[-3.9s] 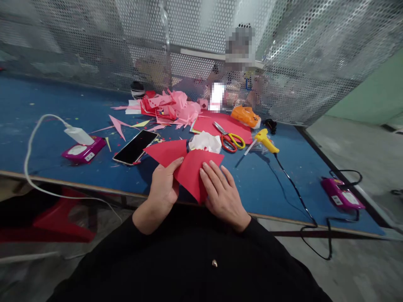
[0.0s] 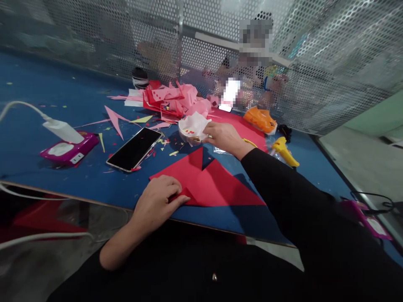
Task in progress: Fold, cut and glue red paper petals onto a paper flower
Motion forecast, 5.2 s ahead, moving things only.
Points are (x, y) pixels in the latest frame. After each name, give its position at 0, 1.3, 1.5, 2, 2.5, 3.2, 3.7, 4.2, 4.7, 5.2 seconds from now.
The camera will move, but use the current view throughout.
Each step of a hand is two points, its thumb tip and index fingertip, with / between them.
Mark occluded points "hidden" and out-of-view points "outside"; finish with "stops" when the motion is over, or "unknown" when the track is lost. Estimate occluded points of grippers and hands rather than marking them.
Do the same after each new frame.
left hand: (189, 196)/(181, 200) (194, 190)/(182, 196) (194, 189)/(182, 197) (194, 189)/(181, 197) (193, 190)/(181, 197) (183, 192)/(174, 199) (182, 208)/(187, 202) (207, 223)/(205, 202) (177, 222)/(186, 202) (206, 224)/(208, 201)
right hand: (204, 138)/(205, 135) (216, 208)/(207, 197) (220, 207)/(211, 196) (220, 204)/(211, 197) (210, 212)/(204, 201) (211, 213)/(203, 202) (211, 213)/(203, 202) (212, 214)/(204, 201) (214, 212)/(207, 202) (221, 209)/(215, 200)

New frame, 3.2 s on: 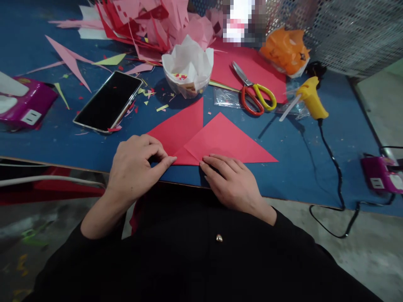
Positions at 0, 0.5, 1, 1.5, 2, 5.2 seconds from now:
scissors with red and yellow handles: (253, 90) (253, 90) (253, 90) (253, 90) (253, 90) (245, 82)
left hand: (174, 155)/(165, 163) (173, 172)/(178, 166) (204, 185)/(201, 165) (170, 185)/(176, 165) (203, 187)/(205, 163) unknown
right hand: (209, 175)/(199, 164) (209, 176)/(200, 165) (209, 176)/(200, 164) (212, 175)/(204, 164) (220, 171)/(213, 162) (245, 96)/(253, 80)

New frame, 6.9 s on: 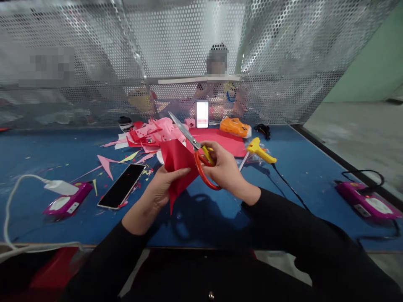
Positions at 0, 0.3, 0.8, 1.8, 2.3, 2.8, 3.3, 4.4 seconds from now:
red paper sheet: (181, 165) (182, 164) (178, 167) (173, 169) (178, 176) (184, 183) stops
scissors with red and yellow handles: (198, 151) (201, 150) (220, 156) (221, 176) (220, 177) (219, 180) (218, 179) (215, 184)
left hand: (191, 168)/(187, 160) (193, 167)/(189, 161) (181, 164)/(173, 159) (174, 163)/(170, 161) (179, 167)/(177, 157) (181, 168)/(180, 157) (184, 170)/(185, 165) (184, 170)/(184, 165)
right hand: (199, 166)/(199, 146) (199, 165)/(201, 147) (221, 158)/(208, 155) (234, 169)/(212, 185) (231, 164)/(207, 187) (224, 167)/(204, 190) (223, 166)/(204, 191) (222, 174)/(200, 194)

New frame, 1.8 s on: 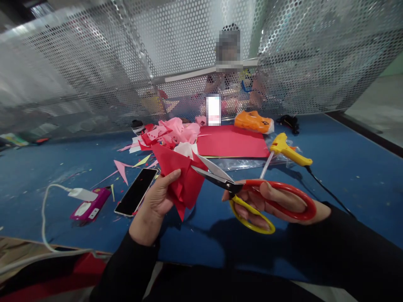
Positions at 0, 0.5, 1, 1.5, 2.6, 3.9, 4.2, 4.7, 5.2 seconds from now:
red paper sheet: (184, 177) (190, 185) (197, 194) (199, 196) (198, 197) (203, 192) (202, 186) (192, 190) (206, 211)
scissors with red and yellow handles: (242, 191) (240, 191) (239, 194) (238, 194) (234, 200) (231, 215) (228, 220) (231, 220) (222, 240)
left hand: (185, 170)/(180, 167) (190, 176)/(188, 162) (192, 178)/(191, 163) (196, 180)/(197, 171) (196, 181)/(195, 173) (198, 187)/(191, 183) (194, 190)/(193, 188) (176, 181)/(158, 162) (163, 222)/(161, 220)
right hand: (260, 184)/(231, 201) (255, 175)/(224, 203) (244, 177)/(220, 207) (243, 177)/(221, 210) (242, 187)/(216, 211) (224, 253)/(215, 216) (218, 264)/(214, 208) (219, 246)/(218, 217) (217, 266)/(216, 229)

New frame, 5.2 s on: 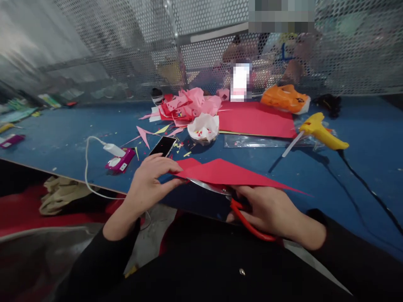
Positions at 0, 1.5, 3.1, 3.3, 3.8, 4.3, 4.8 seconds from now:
red paper sheet: (224, 173) (226, 177) (226, 172) (232, 176) (271, 176) (267, 167) (262, 162)
red paper offcut: hidden hidden hidden (201, 170) (186, 155) (216, 139) (251, 121)
scissors with red and yellow handles: (234, 200) (235, 205) (231, 201) (232, 199) (237, 178) (234, 179) (235, 181)
left hand: (184, 176)/(182, 174) (187, 181)/(193, 180) (191, 180)/(195, 172) (190, 180)/(194, 170) (169, 148)/(169, 145) unknown
right hand: (227, 216)/(229, 191) (233, 212)/(232, 209) (227, 207)/(223, 194) (229, 209)/(226, 196) (237, 185)/(241, 189) (233, 189)/(235, 175) (230, 189)/(232, 174)

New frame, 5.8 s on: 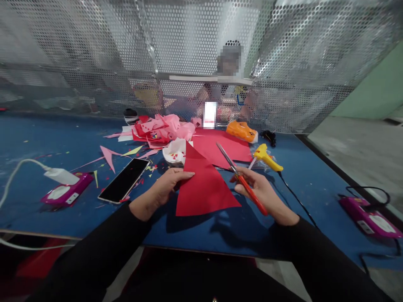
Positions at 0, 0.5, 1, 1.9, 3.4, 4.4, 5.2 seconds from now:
red paper sheet: (201, 189) (203, 209) (197, 211) (200, 213) (192, 190) (192, 194) (193, 196)
scissors with red and yellow handles: (241, 178) (219, 180) (219, 157) (220, 164) (217, 187) stops
left hand: (197, 174)/(197, 178) (201, 174)/(201, 176) (197, 175)/(197, 177) (202, 178)/(200, 178) (191, 164)/(191, 164) stops
right hand: (230, 186)/(231, 172) (208, 187)/(211, 179) (220, 160)/(224, 155) (203, 172)/(208, 184) (212, 204)/(213, 180) (212, 198)/(211, 182) (213, 196)/(211, 183)

